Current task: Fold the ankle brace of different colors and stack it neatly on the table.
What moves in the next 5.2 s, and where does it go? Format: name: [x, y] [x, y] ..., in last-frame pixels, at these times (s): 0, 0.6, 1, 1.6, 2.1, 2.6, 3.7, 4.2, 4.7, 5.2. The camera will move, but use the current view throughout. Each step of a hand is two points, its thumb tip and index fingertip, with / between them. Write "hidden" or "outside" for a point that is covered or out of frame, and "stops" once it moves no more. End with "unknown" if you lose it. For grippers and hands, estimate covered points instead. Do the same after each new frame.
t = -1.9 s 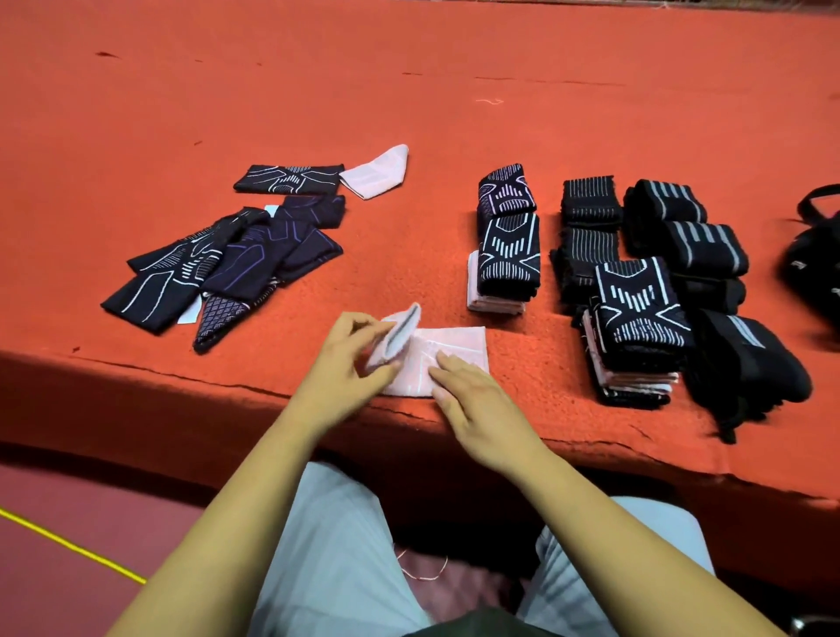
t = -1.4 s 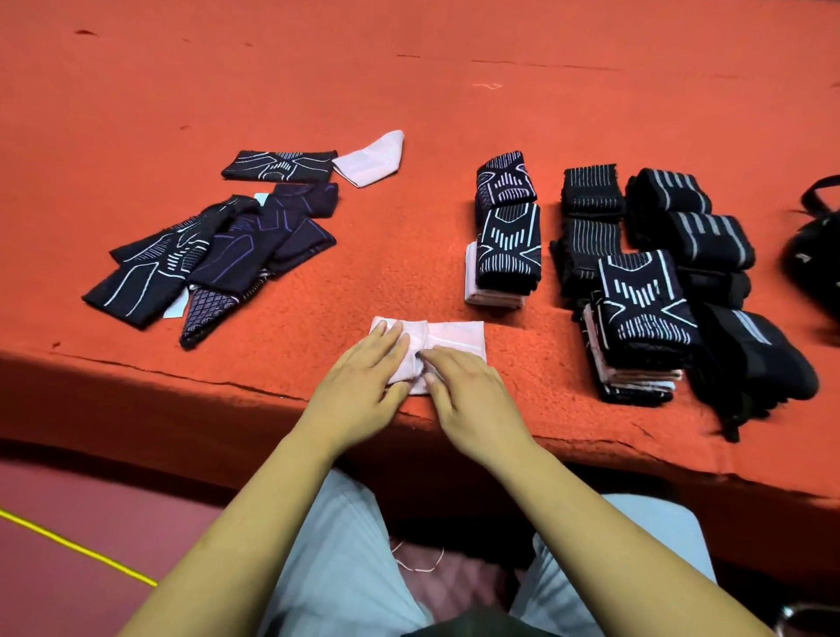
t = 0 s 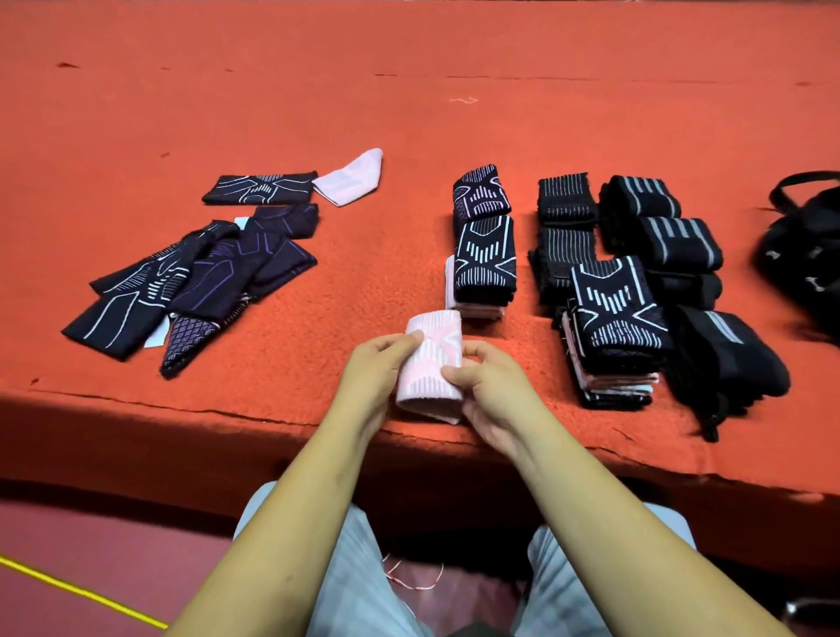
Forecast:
pink ankle brace: [430, 365] [438, 315] [485, 224] [614, 220] [574, 244] stops
navy ankle brace with purple lines: [282, 265] [282, 265] [282, 265] [282, 265] [282, 265] [282, 265] [276, 263] [310, 316] [345, 336] [373, 322]
left hand: [419, 339]/[420, 347] [427, 293]/[436, 283] [467, 205]/[453, 194] [595, 218]/[587, 198] [552, 243]/[545, 232] [466, 166]/[471, 162] [236, 308]/[210, 280] [237, 309]/[208, 282] [291, 302]/[290, 328] [349, 318]/[368, 313]
right hand: [441, 380]/[440, 354] [458, 303]/[466, 315] [517, 231]/[505, 242] [640, 226]/[644, 222] [601, 257]/[601, 262] [535, 170]/[531, 180] [283, 271]/[283, 262] [340, 327]/[331, 315] [375, 342]/[366, 332] [375, 332]/[382, 328]

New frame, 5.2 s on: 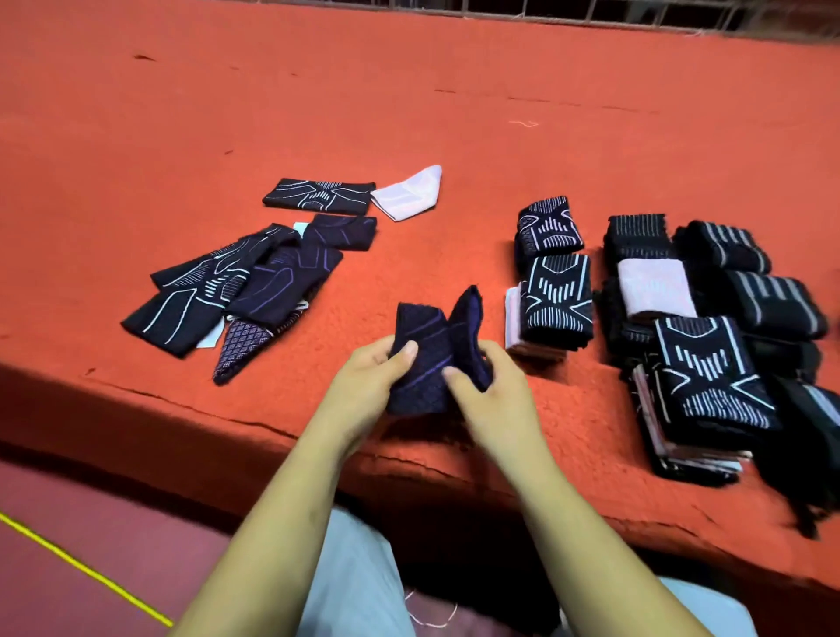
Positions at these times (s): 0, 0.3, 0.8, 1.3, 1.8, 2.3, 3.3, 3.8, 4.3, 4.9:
navy ankle brace with purple lines: [437, 355] [426, 394] [431, 397] [452, 402] [448, 400] [469, 399] [491, 401] [589, 345] [699, 252] [673, 277]
left hand: [416, 349]/[434, 346] [354, 362]/[361, 371] [381, 386]/[369, 347] [432, 396]/[429, 355] [397, 391]/[392, 356] [428, 373]/[451, 371] [483, 374]/[480, 365] [562, 334]/[557, 300] [657, 243]/[677, 228] [640, 267]/[642, 256]
right hand: [441, 368]/[448, 363] [501, 406]/[498, 404] [404, 414]/[396, 393] [480, 373]/[463, 362] [415, 435]/[422, 395] [460, 376]/[455, 385] [505, 379]/[521, 384] [623, 326]/[642, 311] [706, 248]/[714, 247] [687, 280]/[698, 285]

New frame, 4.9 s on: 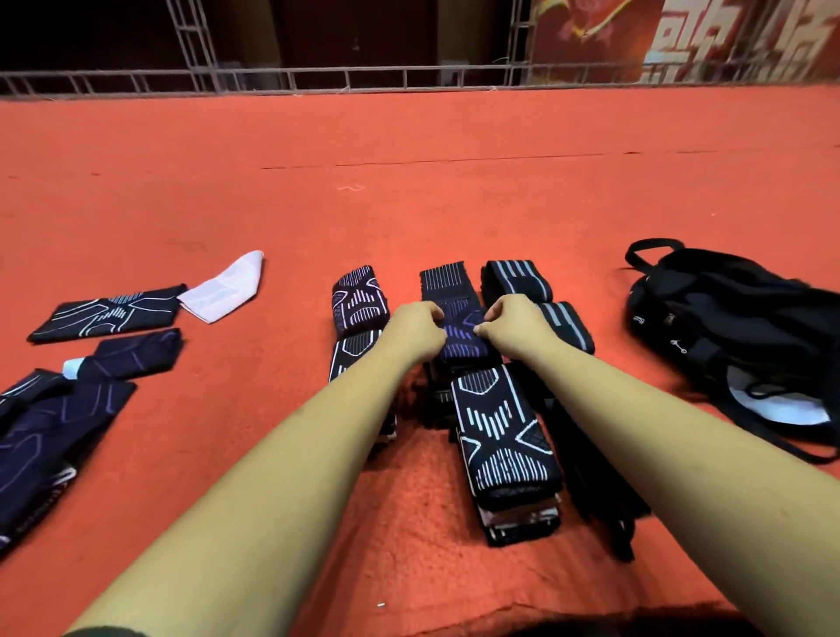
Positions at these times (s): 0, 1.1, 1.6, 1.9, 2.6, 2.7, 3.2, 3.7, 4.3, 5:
navy ankle brace with purple lines: [46, 440] [45, 450] [101, 463] [122, 477] [223, 505] [224, 510] [236, 556] [268, 535] [263, 541] [257, 541]
black ankle brace with lilac lattice pattern: hidden [14, 518] [79, 570] [117, 556] stops
left hand: [437, 327]/[440, 312] outside [89, 548]/[86, 535] [115, 546]/[100, 511] [176, 592]/[204, 583] [173, 592]/[189, 608] [180, 603]/[197, 588] [203, 565]/[196, 532] [193, 597]/[225, 547] [200, 616]/[230, 557]
right hand: [479, 328]/[489, 330] [67, 511]/[80, 498] [98, 489]/[114, 509] [146, 505]/[142, 516] [306, 523]/[307, 499] [303, 537]/[287, 512] [288, 590]/[278, 594] [305, 534]/[321, 534] [293, 567]/[306, 544] [317, 561]/[301, 548]

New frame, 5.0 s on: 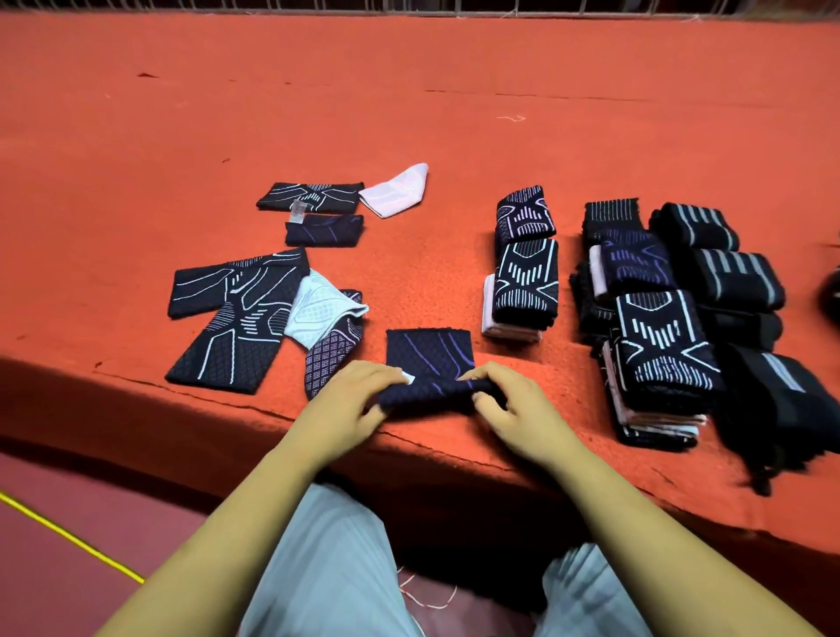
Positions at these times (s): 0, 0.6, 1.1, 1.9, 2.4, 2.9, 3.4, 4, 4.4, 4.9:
navy ankle brace with purple lines: [432, 372] [438, 382] [438, 381] [600, 285] outside [809, 388] stops
black ankle brace with lilac lattice pattern: [332, 348] [332, 348] [332, 348] [332, 348] [332, 348] [332, 348] [333, 352] [334, 357] [351, 324] [433, 384]
left hand: [391, 405]/[408, 378] [393, 379]/[390, 378] [426, 359]/[402, 359] [600, 241]/[576, 240] [813, 321]/[780, 283] [760, 361]/[757, 361] [552, 238]/[560, 233] [311, 352]/[306, 365] [307, 301]/[323, 318] [389, 332]/[405, 340]
right hand: [476, 398]/[463, 388] [475, 374]/[490, 365] [473, 370]/[483, 365] [620, 261]/[603, 278] outside [818, 389]/[827, 384] [696, 239]/[685, 237] [325, 363]/[345, 362] [357, 315]/[363, 318] [474, 359]/[432, 349]

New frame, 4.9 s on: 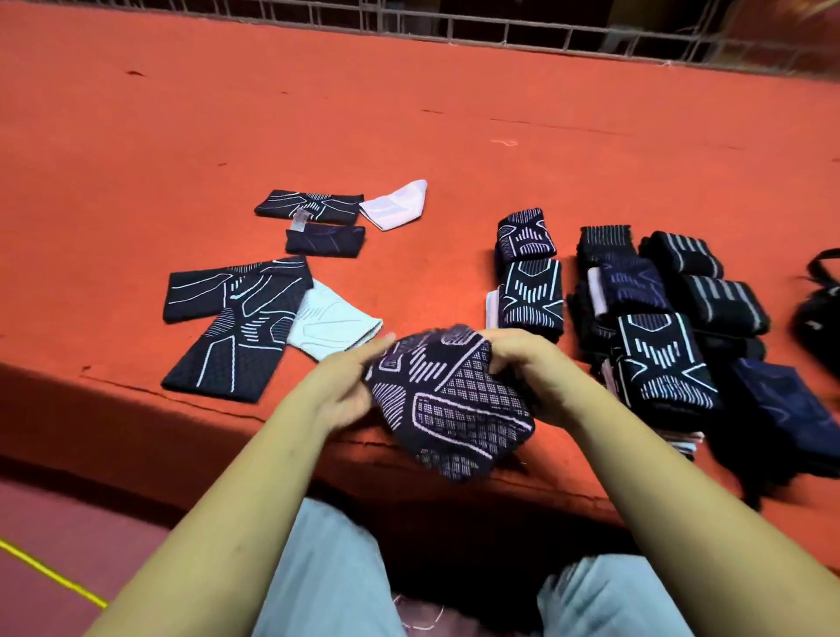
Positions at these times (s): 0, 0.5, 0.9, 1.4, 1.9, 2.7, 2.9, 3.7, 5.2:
black ankle brace with lilac lattice pattern: [444, 397] [439, 392] [484, 415] [487, 416] [483, 411] [510, 416] [516, 418] [544, 375] [790, 401]
left hand: [399, 344]/[413, 353] [384, 361]/[384, 352] [424, 426]/[455, 380] [469, 434]/[479, 387] [450, 418]/[471, 411] [481, 371]/[502, 372] [482, 375]/[488, 374] [539, 337]/[539, 323] [776, 350]/[752, 346]
right hand: [492, 372]/[446, 362] [510, 425]/[517, 403] [538, 415]/[537, 402] [538, 414]/[536, 405] [512, 435]/[493, 389] [507, 390]/[505, 410] [525, 421]/[523, 414] [586, 363]/[590, 381] [832, 418]/[829, 414]

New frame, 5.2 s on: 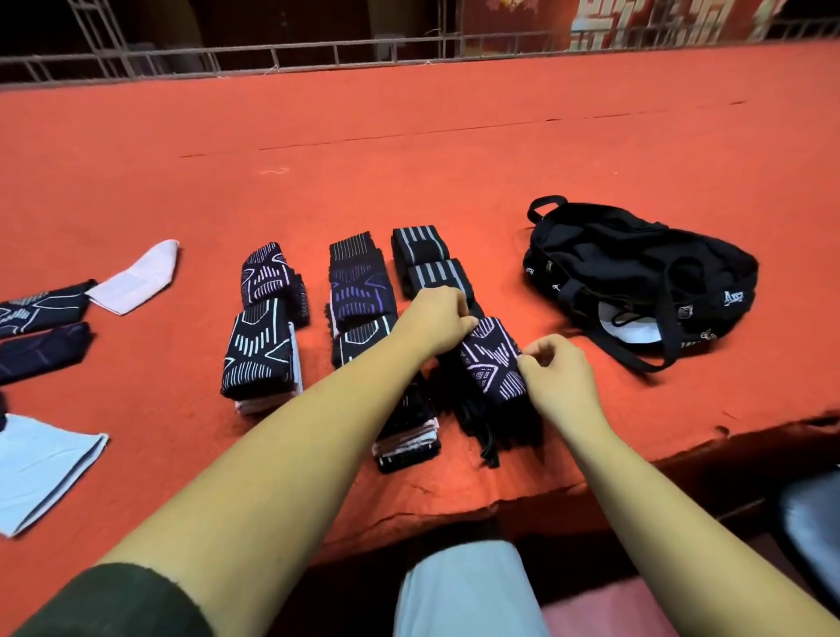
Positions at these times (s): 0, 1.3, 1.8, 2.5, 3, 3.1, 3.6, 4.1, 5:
black ankle brace with lilac lattice pattern: [492, 359] [470, 339] stops
light blue ankle brace: [42, 469] [44, 460] [73, 473] [141, 503] [154, 499] [156, 499] [154, 499] [151, 497] [165, 505]
left hand: [474, 316]/[462, 318] [37, 525]/[40, 505] [51, 514]/[64, 510] [58, 568]/[95, 553] [95, 551]/[62, 573] [96, 555]/[75, 552] [92, 569]/[96, 547] [107, 587]/[102, 532] [90, 517]/[63, 566]
right hand: [524, 360]/[521, 358] [86, 513]/[91, 479] [149, 482]/[117, 477] [162, 500]/[157, 506] [173, 487]/[187, 495] [175, 488]/[187, 480] [177, 501]/[183, 500] [195, 539]/[175, 509] [191, 498]/[203, 487]

